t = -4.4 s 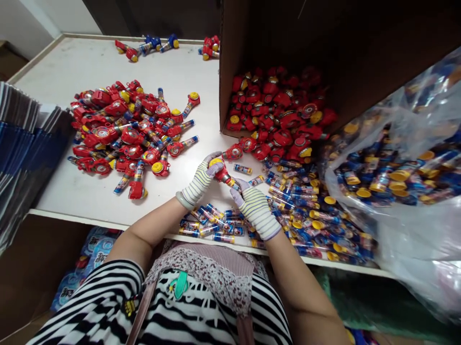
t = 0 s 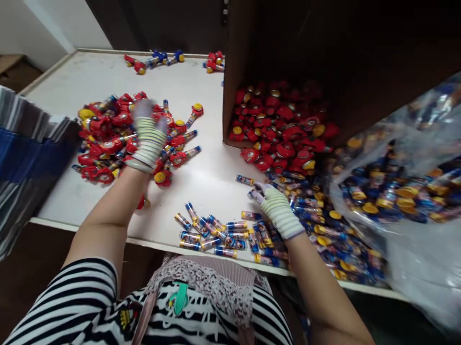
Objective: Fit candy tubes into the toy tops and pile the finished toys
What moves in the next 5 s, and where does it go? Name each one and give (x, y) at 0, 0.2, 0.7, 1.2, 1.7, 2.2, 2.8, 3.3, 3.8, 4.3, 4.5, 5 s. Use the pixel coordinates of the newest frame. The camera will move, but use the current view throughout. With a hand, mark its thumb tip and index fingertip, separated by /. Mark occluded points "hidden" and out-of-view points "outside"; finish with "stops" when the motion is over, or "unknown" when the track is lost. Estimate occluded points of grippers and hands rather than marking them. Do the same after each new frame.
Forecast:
red toy top with yellow cap: (250, 154) (254, 152) (222, 167) (218, 185) (224, 191) (214, 190) (127, 124) hidden hidden hidden hidden hidden
blue candy tube: (245, 180) (247, 179) (253, 190) (235, 201) (232, 212) (226, 212) (123, 103) hidden hidden hidden hidden hidden
red toy top with yellow cap: hidden hidden hidden hidden hidden hidden hidden hidden (269, 164) (223, 177) (221, 184) (223, 190)
blue candy tube: hidden hidden hidden hidden hidden hidden hidden hidden (261, 185) (261, 192) (247, 194) (241, 207)
right hand: (251, 192)/(250, 183) (246, 184)/(244, 177) (246, 192)/(249, 185) (232, 203)/(232, 192) (230, 205)/(223, 212) (225, 204)/(219, 219) (225, 206)/(222, 201) (240, 214)/(235, 208) (259, 196)/(251, 192) (252, 194)/(256, 187) (247, 198)/(253, 191) (238, 208)/(236, 200)

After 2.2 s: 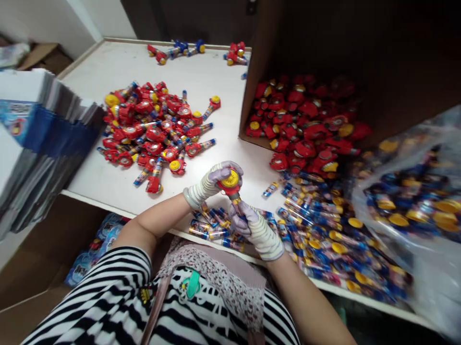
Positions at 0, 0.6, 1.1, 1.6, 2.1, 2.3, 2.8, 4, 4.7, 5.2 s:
red toy top with yellow cap: (230, 182) (150, 114) hidden hidden hidden hidden hidden hidden hidden hidden
blue candy tube: (238, 206) (147, 94) hidden hidden hidden hidden hidden hidden hidden hidden
red toy top with yellow cap: hidden hidden hidden (286, 164) (237, 172) (235, 178) (238, 184) (238, 191) (243, 194) (245, 196)
blue candy tube: hidden hidden hidden (275, 184) (275, 190) (261, 191) (254, 203) (248, 215) (253, 217) (251, 218)
left hand: (233, 171)/(241, 175) (168, 128)/(164, 111) (167, 129)/(166, 119) (274, 173)/(289, 167) (236, 166)/(240, 162) (232, 168)/(239, 168) (245, 178)/(243, 177) (250, 190)/(245, 186) (254, 197)/(249, 190) (257, 202)/(251, 193)
right hand: (239, 198)/(231, 212) (237, 201)/(234, 196) (252, 210)/(246, 204) (272, 195)/(264, 190) (266, 192)/(270, 185) (261, 195)/(267, 188) (251, 203)/(249, 196) (246, 205)/(239, 218) (253, 206)/(243, 218) (252, 204)/(241, 218)

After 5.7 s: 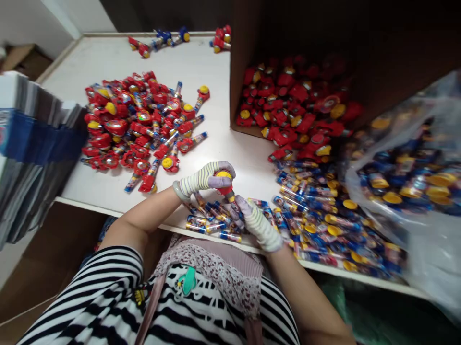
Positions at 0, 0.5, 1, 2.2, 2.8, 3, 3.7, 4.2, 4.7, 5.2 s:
red toy top with yellow cap: hidden hidden hidden (244, 170) (245, 170) (243, 172) (241, 178) (209, 150) (92, 102) hidden
blue candy tube: hidden hidden (282, 170) (260, 190) (255, 191) (252, 192) (248, 202) (232, 166) hidden hidden
red toy top with yellow cap: hidden hidden hidden (281, 155) (281, 155) (281, 155) (281, 155) (281, 155) (281, 155) (262, 156)
left hand: (232, 178)/(231, 175) (160, 104)/(149, 96) unknown
right hand: (240, 196)/(229, 203) (298, 198)/(294, 191) (275, 175)/(277, 166) (252, 190)/(252, 182) (250, 190)/(251, 182) (247, 192)/(248, 185) (249, 189)/(238, 198) (247, 188)/(247, 176) (293, 185)/(288, 178) (273, 176)/(269, 172)

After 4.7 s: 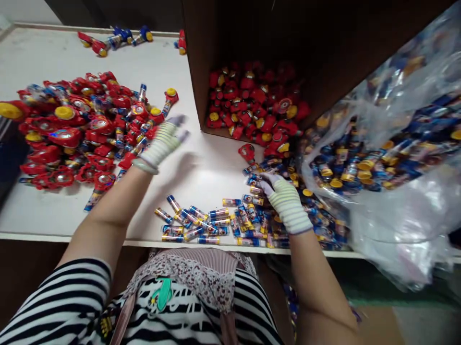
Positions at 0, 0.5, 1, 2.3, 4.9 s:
red toy top with yellow cap: (247, 152) (231, 155) (224, 166) (212, 182) hidden
blue candy tube: hidden (244, 170) (252, 170) (226, 202) hidden
bunch of red toy tops: (254, 112) (254, 112) (254, 112) (254, 112) (229, 142)
left hand: (187, 130)/(182, 117) (235, 161)/(233, 150) (226, 182)/(234, 162) (224, 187)/(221, 177) (214, 122)/(214, 105)
right hand: (260, 180)/(256, 173) (243, 174)/(240, 170) (250, 172)/(251, 164) (227, 192)/(218, 204) (244, 122)/(249, 111)

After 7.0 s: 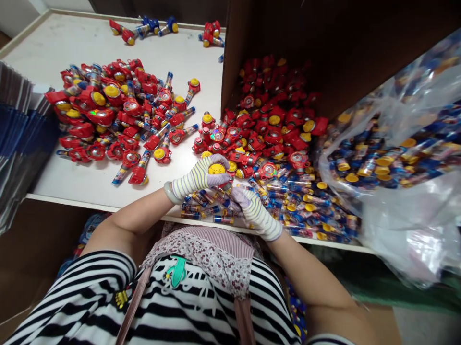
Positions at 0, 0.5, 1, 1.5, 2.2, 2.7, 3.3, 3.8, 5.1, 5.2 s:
blue candy tube: (232, 193) (223, 193) hidden hidden hidden hidden hidden hidden hidden hidden
red toy top with yellow cap: hidden (232, 170) (232, 170) (239, 166) (226, 180) (221, 179) (195, 165) hidden hidden hidden
blue candy tube: hidden hidden hidden (270, 181) (245, 196) (236, 194) (220, 167) hidden hidden hidden
red toy top with yellow cap: hidden hidden hidden hidden hidden hidden (207, 154) (209, 158) (211, 171) (214, 173)
blue candy tube: hidden hidden hidden hidden hidden hidden hidden (248, 186) (226, 185) (227, 187)
left hand: (231, 177)/(228, 170) (221, 178)/(220, 169) (225, 161)/(228, 139) (245, 172)/(254, 160) (229, 189)/(238, 187) (224, 183)/(234, 185) (195, 167)/(201, 160) (207, 155)/(205, 147) (221, 174)/(219, 159) (222, 179)/(221, 162)
right hand: (230, 187)/(222, 196) (221, 186)/(211, 196) (282, 190)/(279, 183) (271, 182)/(268, 172) (240, 189)/(232, 197) (232, 187)/(228, 192) (237, 185)/(231, 180) (247, 186)/(244, 183) (227, 187)/(227, 181) (225, 189)/(225, 185)

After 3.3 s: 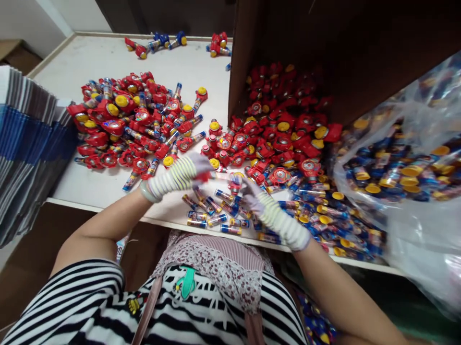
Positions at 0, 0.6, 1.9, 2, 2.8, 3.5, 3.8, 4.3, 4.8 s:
red toy top with yellow cap: (214, 163) (216, 167) (218, 180) (221, 182) (224, 180) (216, 184) (168, 155) (94, 110) (94, 110)
blue candy tube: hidden (256, 195) (233, 194) (234, 197) (235, 200) (229, 204) (182, 162) (109, 100) (109, 100)
red toy top with yellow cap: hidden hidden (205, 149) (205, 149) (205, 149) (205, 149) (205, 149) (208, 144) (202, 168)
left hand: (202, 177)/(208, 169) (214, 164)/(212, 155) (228, 184)/(225, 169) (229, 188)/(228, 171) (235, 185)/(234, 169) (225, 190)/(225, 173) unknown
right hand: (244, 196)/(238, 189) (255, 195)/(252, 193) (234, 197)/(234, 190) (231, 199)/(231, 194) (232, 197)/(235, 195) (230, 196)/(221, 207) (269, 189)/(268, 181) (260, 194)/(261, 187) (254, 195)/(253, 189)

